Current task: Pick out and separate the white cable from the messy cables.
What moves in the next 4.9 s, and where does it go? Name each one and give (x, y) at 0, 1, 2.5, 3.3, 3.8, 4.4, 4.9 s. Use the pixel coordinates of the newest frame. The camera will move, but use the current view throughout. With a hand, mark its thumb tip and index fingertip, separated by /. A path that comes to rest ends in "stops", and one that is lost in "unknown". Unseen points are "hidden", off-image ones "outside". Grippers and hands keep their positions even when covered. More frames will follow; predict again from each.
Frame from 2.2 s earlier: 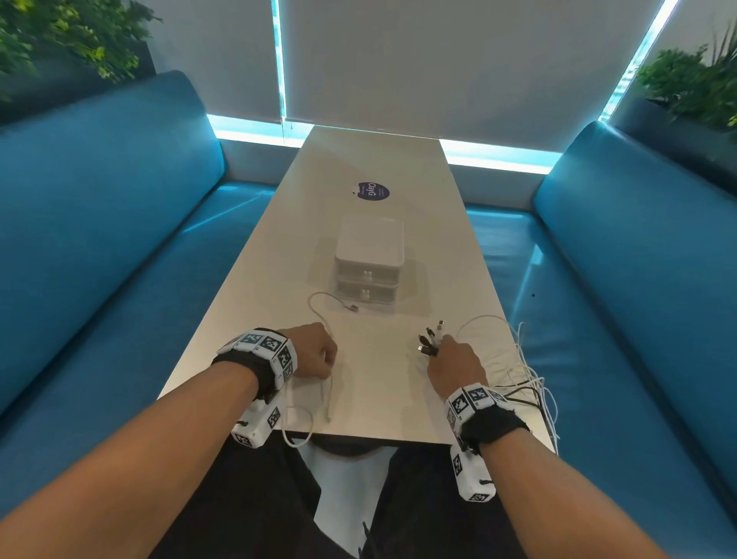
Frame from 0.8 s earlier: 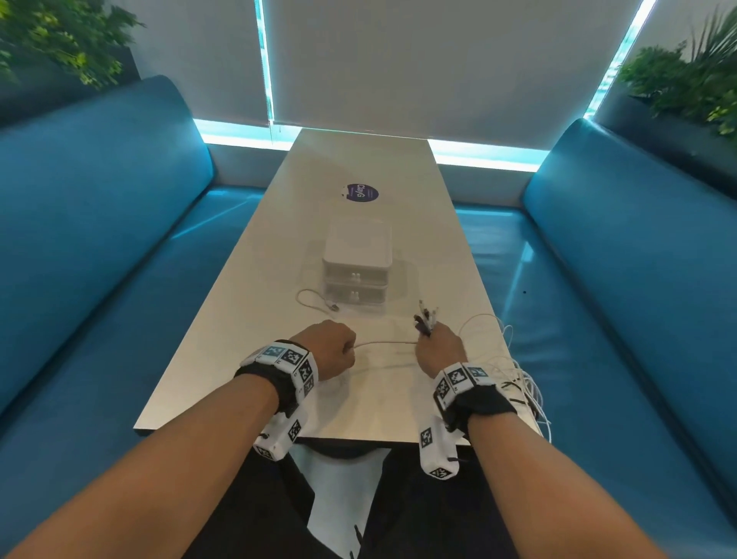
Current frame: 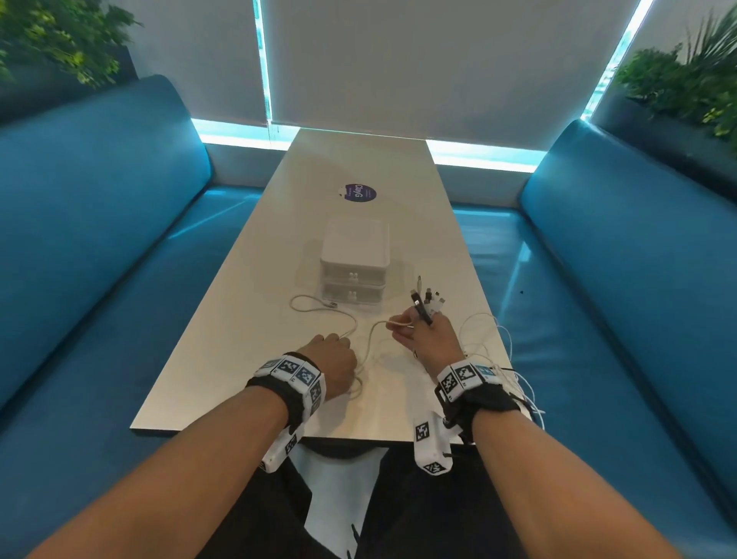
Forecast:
bunch of black and white cables: (502, 369) (501, 372) (508, 373) (487, 364) (496, 368) (475, 364) (494, 367)
white cable: (363, 357) (338, 339) (357, 341) (379, 354) (371, 338) (371, 347) (365, 341)
left hand: (349, 368)/(342, 366) (325, 330)/(316, 331) (343, 339)/(330, 343) (371, 339)/(360, 349) (360, 330)/(351, 344) (369, 335)/(368, 342) (338, 332)/(326, 348)
right hand: (411, 316)/(404, 319) (414, 334)/(402, 337) (425, 351)/(423, 353) (397, 334)/(395, 336) (408, 343)/(412, 345) (390, 341)/(383, 340) (422, 346)/(421, 345)

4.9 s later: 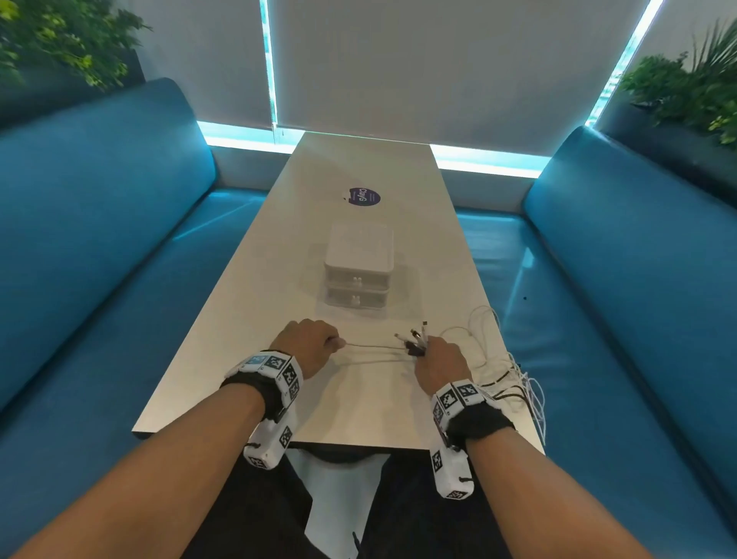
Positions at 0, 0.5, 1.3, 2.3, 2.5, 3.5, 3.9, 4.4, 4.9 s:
bunch of black and white cables: (497, 375) (481, 377) (475, 368) (468, 369) (467, 368) (466, 371) (465, 371) (463, 370) (457, 364)
left hand: (341, 337)/(329, 353) (372, 344)/(368, 355) (395, 314)/(389, 315) (382, 322)/(369, 333) (376, 321)/(365, 331) (370, 324)/(368, 330) (368, 321)/(364, 341) (366, 319)/(355, 334) (348, 309)/(339, 328)
right hand: (425, 352)/(425, 351) (391, 355)/(389, 357) (386, 340)/(382, 343) (361, 348)/(358, 342) (348, 360)/(355, 343) (345, 377)/(355, 349) (348, 369)/(352, 343) (351, 362)/(353, 358) (364, 353)/(374, 357)

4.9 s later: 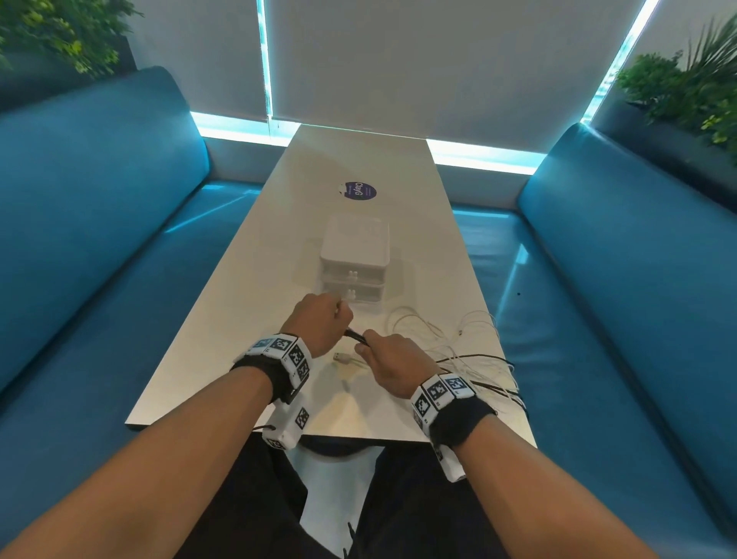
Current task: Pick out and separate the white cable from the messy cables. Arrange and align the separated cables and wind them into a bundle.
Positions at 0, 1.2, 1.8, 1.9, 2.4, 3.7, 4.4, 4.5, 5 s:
bunch of black and white cables: (451, 357) (444, 355) (363, 338) (357, 345) (353, 354) (347, 348) (352, 350) (352, 349) (359, 356)
left hand: (343, 302)/(335, 321) (354, 281)/(347, 296) (278, 262)/(282, 277) (273, 261)/(278, 280) (240, 280)/(238, 298) (237, 254)/(236, 280) (219, 256)/(215, 277) (219, 253)/(215, 274) (224, 254)/(222, 276)
right hand: (359, 346)/(369, 351) (343, 325)/(342, 321) (391, 363)/(393, 357) (389, 368)/(394, 359) (424, 375)/(445, 352) (434, 349)/(432, 340) (451, 366)/(467, 348) (452, 365)/(471, 350) (456, 365)/(459, 356)

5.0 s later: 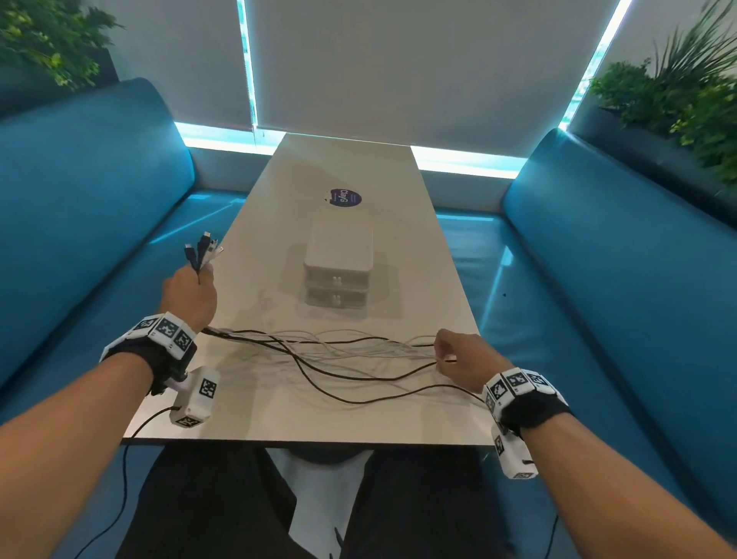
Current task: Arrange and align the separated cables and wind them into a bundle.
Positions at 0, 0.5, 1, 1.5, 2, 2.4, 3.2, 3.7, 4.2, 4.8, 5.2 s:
bunch of black and white cables: (343, 361) (341, 362) (343, 357) (350, 353) (355, 351) (358, 358) (361, 356) (365, 359) stops
left hand: (206, 263)/(205, 285) (201, 266)/(201, 287) (193, 264)/(192, 285) (200, 258)/(197, 277) (208, 257)/(206, 276) (209, 255)/(211, 274) (195, 248)/(191, 265) (214, 249)/(206, 267) (238, 249)/(222, 263) (237, 246)/(223, 262) (228, 246)/(217, 263)
right hand: (440, 366)/(442, 357) (431, 344)/(431, 360) (465, 337)/(473, 361) (493, 374)/(492, 376) (502, 378)/(496, 377) (509, 390)/(523, 399) (506, 393)/(511, 383) (524, 399)/(507, 386) (505, 415)/(527, 395) (511, 411)/(513, 411) (518, 430)/(529, 428)

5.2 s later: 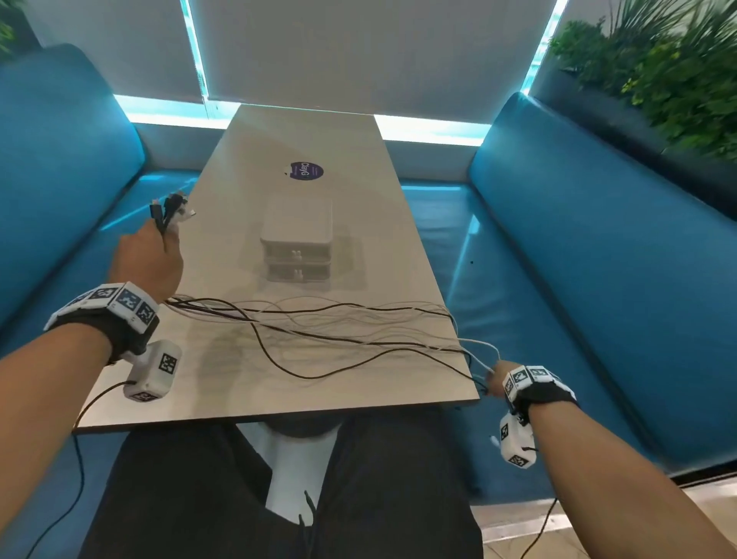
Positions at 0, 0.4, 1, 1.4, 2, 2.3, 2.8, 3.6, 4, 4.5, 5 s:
bunch of black and white cables: (332, 334) (333, 328) (298, 326) (365, 304) (300, 278) (314, 285) (319, 297) (316, 330) (320, 332) (323, 328) (354, 294)
left hand: (170, 223)/(162, 242) (167, 207)/(167, 228) (195, 208)/(212, 239) (208, 214)/(224, 242) (152, 176)/(172, 205) (117, 171)/(140, 199) (100, 176)/(122, 200) (114, 195)/(129, 218) (130, 199)/(140, 226) (149, 186)/(166, 217) (203, 201)/(223, 234)
right hand: (480, 386)/(490, 383) (483, 345)/(479, 329) (319, 280)/(324, 264) (202, 314)/(213, 294) (366, 306)/(387, 310) (447, 325)/(459, 343) (469, 347)/(481, 362) (474, 378)/(484, 387) (500, 373)/(510, 384) (468, 304)/(471, 313) (213, 319)/(227, 269)

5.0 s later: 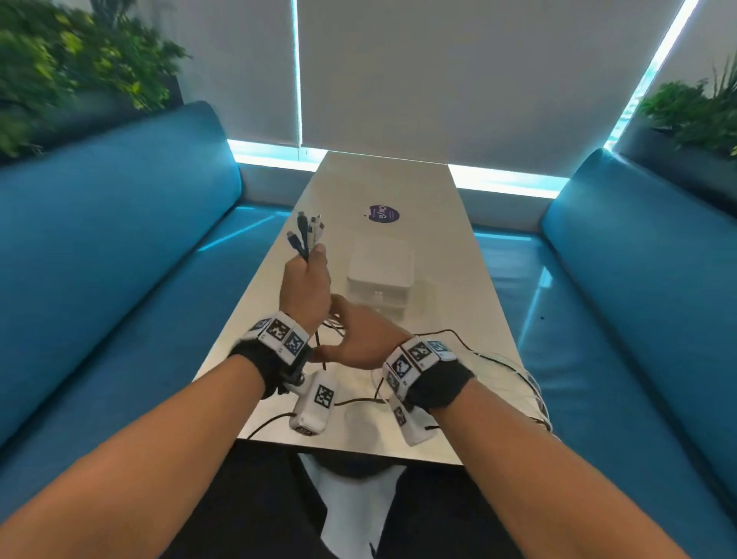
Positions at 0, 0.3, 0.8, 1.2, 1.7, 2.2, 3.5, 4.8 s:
bunch of black and white cables: (443, 343) (346, 322) (354, 317) (360, 340) (365, 351) (388, 340) (376, 335) (351, 332)
left hand: (319, 244)/(330, 274) (296, 253)/(307, 269) (264, 251)/(268, 261) (302, 266)/(298, 280) (332, 308)/(321, 332) (383, 357)/(351, 374) (356, 333)/(336, 345) (380, 335)/(362, 346)
right hand: (311, 350)/(323, 304) (338, 328)/(345, 331) (377, 336)/(396, 352) (387, 358)/(395, 365) (393, 352)/(407, 366) (399, 338)/(414, 350) (387, 346)/(403, 358) (363, 365)/(359, 362)

